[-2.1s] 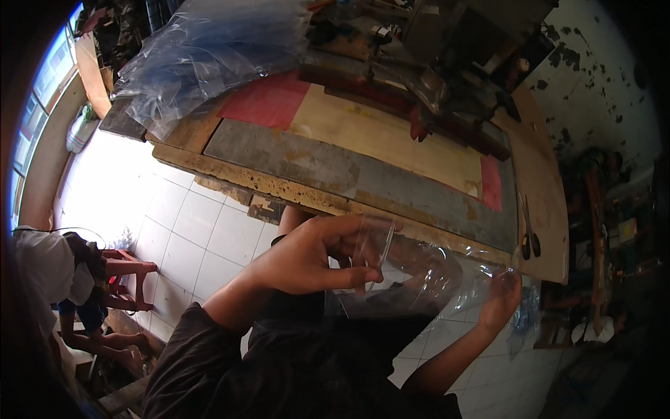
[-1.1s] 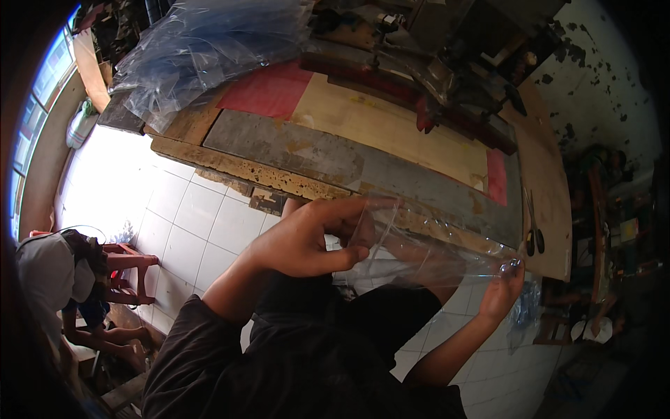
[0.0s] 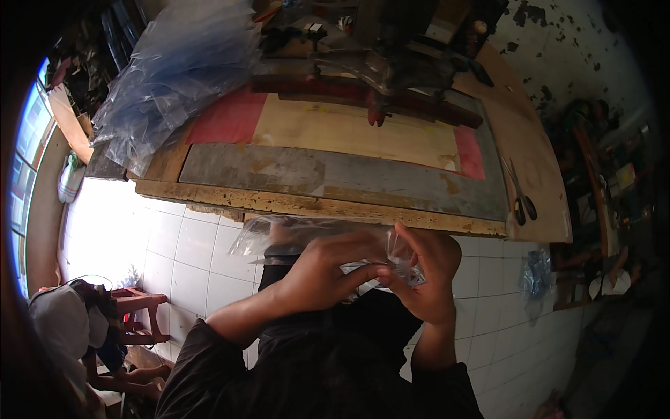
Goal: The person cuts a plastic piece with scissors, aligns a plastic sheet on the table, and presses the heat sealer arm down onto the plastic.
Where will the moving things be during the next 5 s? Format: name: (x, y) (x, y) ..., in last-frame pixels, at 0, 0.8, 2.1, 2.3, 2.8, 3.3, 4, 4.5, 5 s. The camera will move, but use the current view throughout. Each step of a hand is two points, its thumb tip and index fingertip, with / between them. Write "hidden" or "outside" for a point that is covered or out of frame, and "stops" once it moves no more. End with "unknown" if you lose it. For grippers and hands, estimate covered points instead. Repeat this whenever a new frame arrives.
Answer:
clear plastic sheet: (340, 251) (361, 271) (364, 271) (367, 271) (381, 250) (374, 250) (376, 225) (376, 222) (384, 223)
left hand: (380, 274)/(385, 259) (369, 273)/(376, 264) (356, 251)/(351, 243) (360, 250)/(355, 242) (302, 213)/(296, 202) (317, 216)/(320, 198) (314, 192)/(318, 171) (315, 188)/(321, 171) (323, 173)/(329, 173)
right hand: (378, 275)/(400, 222) (377, 279)/(384, 237) (390, 242)/(400, 235) (389, 244)/(400, 236) (489, 210)/(485, 205) (452, 202)/(449, 206) (463, 195)/(458, 197) (469, 198)/(465, 198) (477, 198)/(472, 197)

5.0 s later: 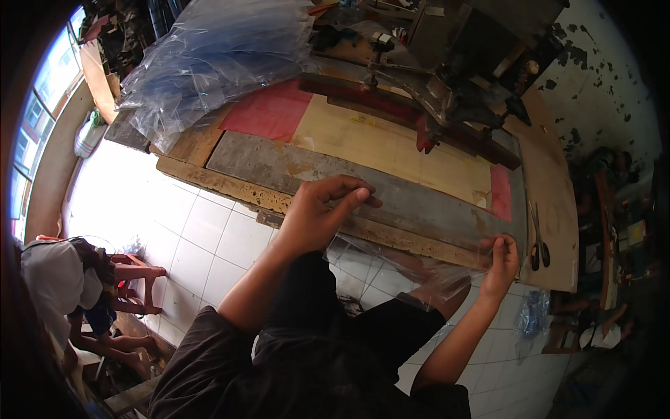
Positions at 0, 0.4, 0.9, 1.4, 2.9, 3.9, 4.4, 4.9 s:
clear plastic sheet: (410, 249) (408, 246) (412, 237) (392, 250) (399, 215) stops
left hand: (364, 192)/(367, 191) (362, 188)/(365, 190) (338, 161)/(346, 169) (311, 184)/(321, 181) (351, 142)/(349, 131) (344, 140)/(337, 136) (351, 135)/(346, 131) (345, 135)/(342, 132)
right hand: (500, 239)/(496, 236) (497, 237)/(494, 236) (509, 228)/(499, 226) (471, 241)/(468, 238) (466, 175)/(469, 173) (470, 182)/(471, 176) (473, 175)/(473, 172) (472, 178)/(470, 170)

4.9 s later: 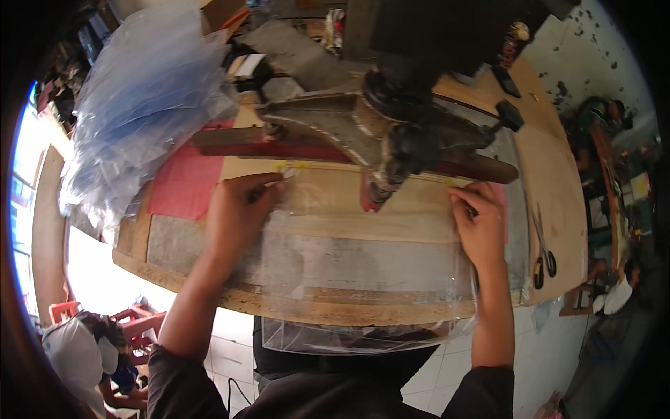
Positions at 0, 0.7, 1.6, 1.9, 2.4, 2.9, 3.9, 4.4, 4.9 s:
clear plastic sheet: (366, 262) (365, 266) (373, 269) (369, 273) (369, 273) (369, 273) (369, 273) (377, 268) (376, 251)
left hand: (277, 188)/(276, 180) (280, 187)/(279, 180) (274, 236)/(272, 220) (225, 257)/(229, 248) (231, 262)/(235, 250) (237, 260)/(238, 249) (246, 264)/(245, 254) (251, 254)/(246, 229) (302, 218)/(296, 181)
right hand: (456, 199)/(452, 189) (458, 203)/(454, 190) (504, 270)/(492, 270) unknown

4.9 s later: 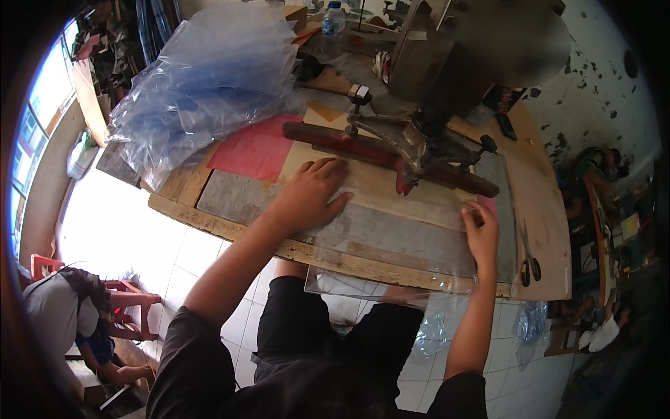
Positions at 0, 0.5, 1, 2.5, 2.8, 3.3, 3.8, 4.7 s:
clear plastic sheet: (396, 236) (396, 239) (392, 238) (399, 239) (399, 240) (399, 236) (400, 236) (404, 262)
left hand: (347, 195)/(346, 169) (343, 194)/(346, 172) (344, 194)/(345, 173) (334, 213)/(330, 200) (334, 214)/(330, 200) (333, 214)/(330, 201) (337, 211)/(332, 198) (352, 218)/(342, 189)
right hand: (463, 210)/(467, 204) (470, 213)/(474, 204) (468, 212)/(466, 203) (496, 249)/(489, 249) (497, 250)/(490, 250) (493, 248)/(489, 248) (482, 227)/(480, 224) (500, 257)/(495, 254)

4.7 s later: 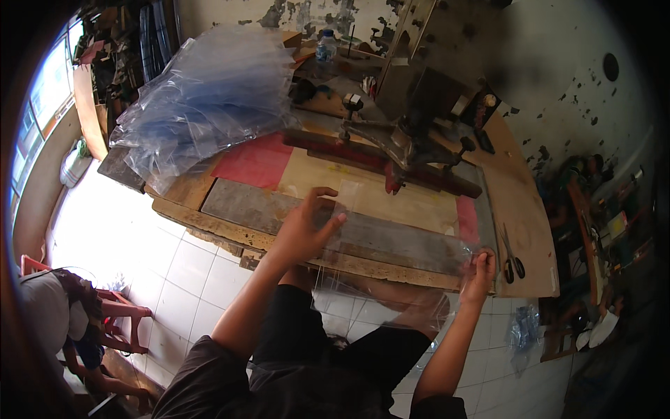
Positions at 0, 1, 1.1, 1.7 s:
left hand: (344, 221)/(335, 196) (330, 222)/(333, 212) (331, 222)/(334, 212) (323, 202)/(318, 192)
right hand: (482, 254)/(478, 252) (479, 253)/(475, 254) (479, 254)/(475, 254) (455, 241)/(454, 227)

